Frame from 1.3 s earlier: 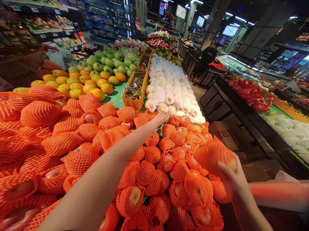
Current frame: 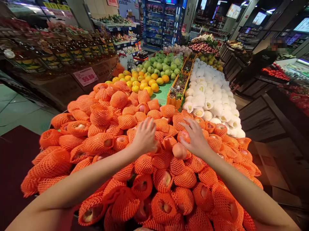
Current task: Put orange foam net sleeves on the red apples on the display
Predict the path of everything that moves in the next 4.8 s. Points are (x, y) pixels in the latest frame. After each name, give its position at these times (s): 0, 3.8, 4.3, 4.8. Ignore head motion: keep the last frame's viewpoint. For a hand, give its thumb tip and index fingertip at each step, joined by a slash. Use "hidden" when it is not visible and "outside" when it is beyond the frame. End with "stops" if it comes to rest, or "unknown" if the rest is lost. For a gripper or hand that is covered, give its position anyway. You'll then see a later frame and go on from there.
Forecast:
small red apple: (179, 151) (180, 180) (178, 176) (192, 129)
orange foam net sleeve: (154, 145) (181, 179) (179, 175) (191, 129)
left hand: (155, 139)/(155, 127) (177, 167)/(180, 174) (170, 165)/(171, 164) (112, 180)/(115, 183)
right hand: (181, 136)/(177, 125) (197, 174)/(194, 171) (171, 192)/(186, 161) (192, 136)/(192, 123)

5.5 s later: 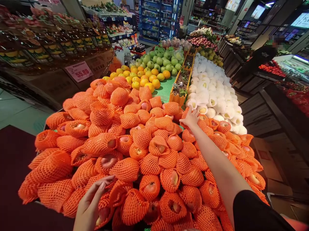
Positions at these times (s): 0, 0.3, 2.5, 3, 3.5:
right hand: (180, 120)/(190, 106) (170, 116)/(170, 102) outside outside outside/(3, 104)

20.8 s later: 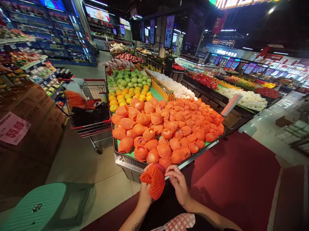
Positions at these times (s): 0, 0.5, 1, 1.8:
large red apple: hidden (159, 176) (177, 157) hidden
orange foam net sleeve: (154, 180) (159, 177) (177, 157) hidden
right hand: (169, 174)/(163, 178) (163, 165)/(164, 169) (183, 156)/(175, 153) (193, 112)/(196, 107)

